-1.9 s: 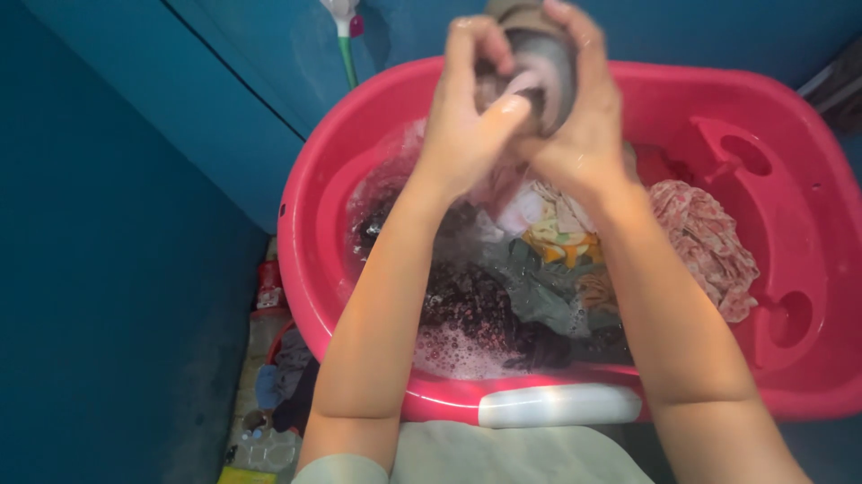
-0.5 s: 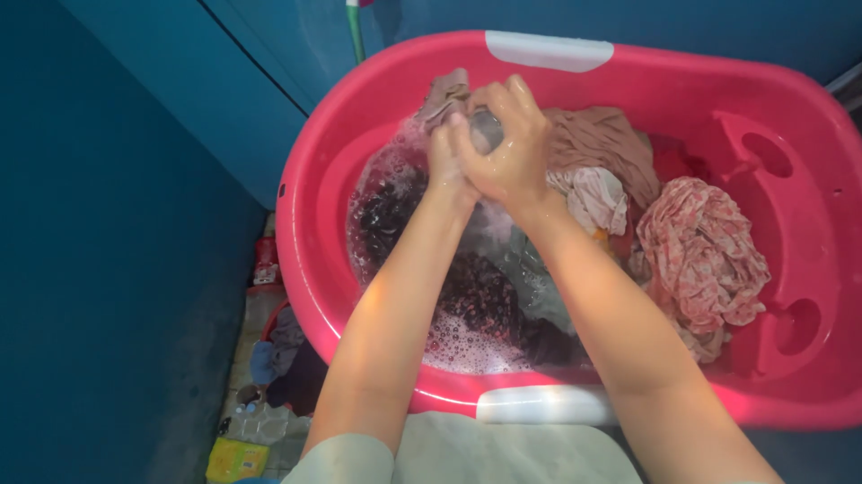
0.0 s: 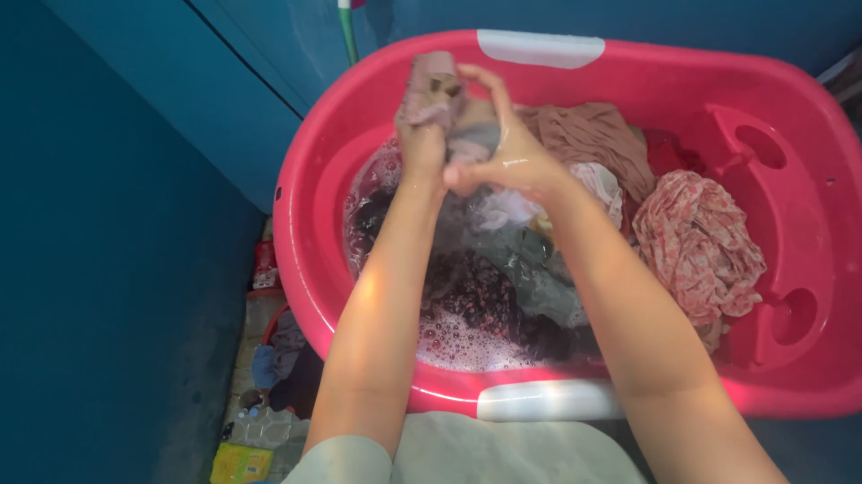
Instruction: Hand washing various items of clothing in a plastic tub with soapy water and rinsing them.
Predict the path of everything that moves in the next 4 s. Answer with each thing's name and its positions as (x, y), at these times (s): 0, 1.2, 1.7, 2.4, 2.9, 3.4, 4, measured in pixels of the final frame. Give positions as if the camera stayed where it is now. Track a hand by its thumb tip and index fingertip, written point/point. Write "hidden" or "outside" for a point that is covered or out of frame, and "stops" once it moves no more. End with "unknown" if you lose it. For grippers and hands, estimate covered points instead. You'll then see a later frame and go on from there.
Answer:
pink, beige and grey bra: (451, 114) (474, 127) (401, 125) outside outside stops
left hand: (443, 95)/(439, 71) (475, 128)/(449, 96) (295, 213)/(294, 158) outside outside outside (507, 305)/(495, 268)
right hand: (449, 180)/(467, 74) (436, 190)/(454, 135) (350, 256)/(318, 153) outside outside (291, 420)/(268, 386) (564, 309)/(525, 266)

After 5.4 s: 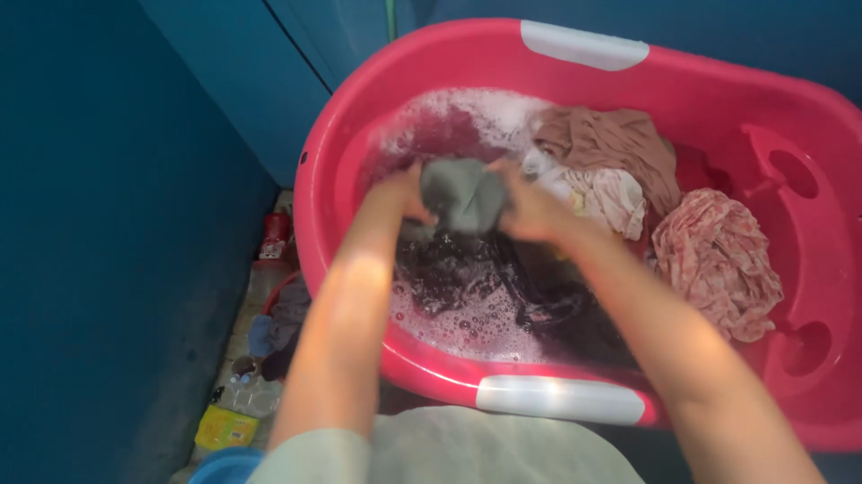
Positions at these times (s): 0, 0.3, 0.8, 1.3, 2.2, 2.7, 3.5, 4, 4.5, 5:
grey-green lace bra: (462, 195) (458, 233) (513, 144) (501, 254) (561, 172) (457, 227) (578, 201) (518, 261) (720, 168) (516, 269)
left hand: (431, 226)/(415, 157) (432, 263)/(422, 216) (463, 130)/(466, 110) (491, 247)/(501, 232) (515, 211)/(536, 127) (466, 266)/(456, 212) (544, 252)/(553, 198) (494, 279)/(489, 252) (649, 241)/(658, 160) (487, 271)/(499, 249)
right hand: (507, 219)/(493, 166) (499, 256)/(461, 218) (584, 133)/(586, 132) (517, 262)/(521, 229) (607, 173)/(608, 123) (480, 262)/(477, 238) (582, 214)/(591, 173) (525, 290)/(527, 270) (769, 154)/(817, 131) (535, 324)/(527, 268)

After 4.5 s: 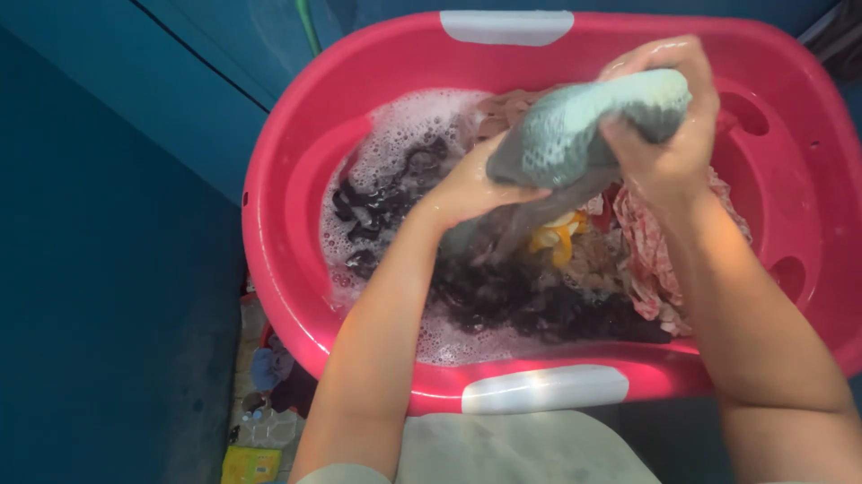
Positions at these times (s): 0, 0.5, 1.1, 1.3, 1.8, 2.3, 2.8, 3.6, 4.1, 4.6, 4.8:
grey-green lace bra: (586, 128) (468, 261) (530, 145) (548, 166) (514, 255) (552, 119) (534, 145) (519, 174) (537, 165) (541, 162) (537, 171)
left hand: (547, 208)/(545, 131) (443, 269)/(452, 245) (473, 162)/(470, 141) (498, 192)/(504, 147) (457, 262)/(471, 232) (523, 238)/(538, 174) (500, 139)/(492, 98) (486, 167)/(501, 104) (507, 235)/(520, 122) (560, 209)/(548, 167) (559, 212)/(548, 175)
right hand: (600, 108)/(632, 81) (488, 309)/(470, 257) (567, 123)/(571, 118) (558, 144)/(570, 108) (476, 276)/(462, 273) (535, 112)/(564, 83) (574, 129)/(570, 102) (511, 190)/(512, 107) (516, 164)/(539, 120) (505, 171)/(528, 158) (505, 168)/(533, 156)

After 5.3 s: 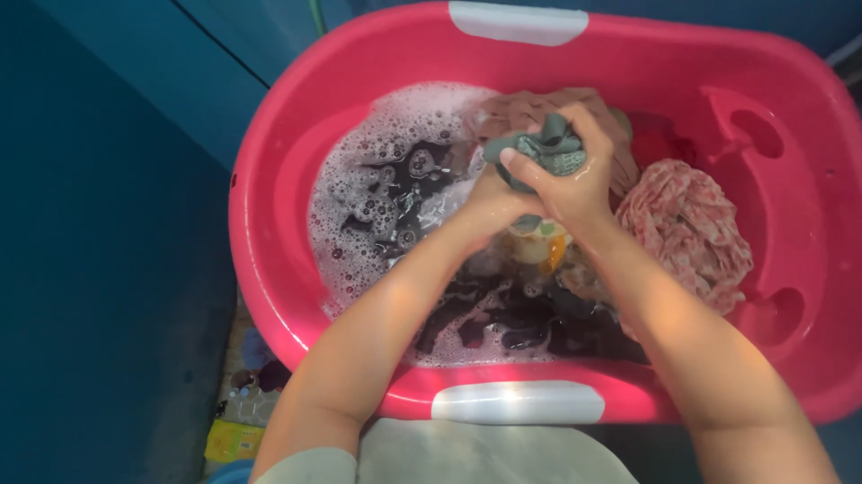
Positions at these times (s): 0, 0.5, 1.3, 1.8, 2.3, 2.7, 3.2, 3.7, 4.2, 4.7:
grey-green lace bra: (539, 157) (375, 142) outside outside outside hidden hidden hidden hidden hidden
brown underwear: (579, 278) (579, 278) hidden hidden hidden hidden (621, 281) (786, 213) (724, 158) (544, 267)
left hand: (553, 203)/(550, 154) (351, 258)/(268, 136) outside outside outside (424, 377)/(407, 335) (549, 266)/(562, 260) (598, 272)/(602, 224) (585, 228)/(589, 170) (509, 276)/(521, 266)
right hand: (510, 156)/(544, 142) (357, 243)/(337, 124) outside outside (256, 471)/(204, 421) (552, 271)/(542, 236) (593, 293)/(579, 256) (736, 172)/(720, 179) (856, 57)/(834, 82) (555, 281)/(551, 268)

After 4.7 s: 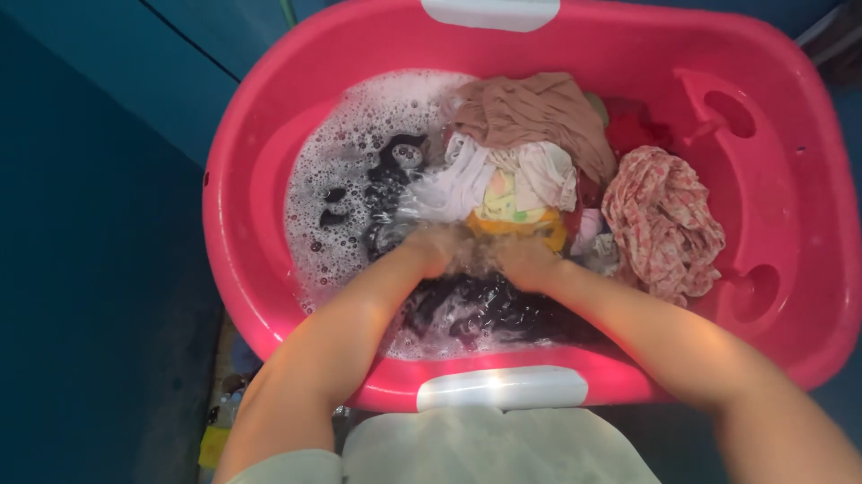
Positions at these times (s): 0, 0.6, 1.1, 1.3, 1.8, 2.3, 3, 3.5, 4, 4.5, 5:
brown underwear: (478, 251) (545, 173) (482, 257) (511, 233) (478, 237) (501, 225) (478, 243) (527, 133) (467, 152) (474, 143) (438, 156)
left hand: (454, 261)/(467, 251) (447, 120)/(445, 110) (454, 264)/(464, 260) (468, 201)/(481, 190) (448, 262)/(459, 257) (454, 242)/(445, 231) (448, 270)/(471, 245) (496, 211)/(490, 134) (443, 130)/(495, 121) (519, 200)/(520, 187) (474, 170)/(476, 158)
right hand: (502, 265)/(500, 251) (666, 120)/(649, 123) (520, 278)/(506, 271) (550, 200)/(546, 191) (520, 279)/(501, 255) (525, 199)/(517, 193) (517, 275)/(485, 256) (564, 157)/(548, 121) (416, 182)/(452, 150) (459, 123)/(467, 120) (399, 186)/(418, 168)

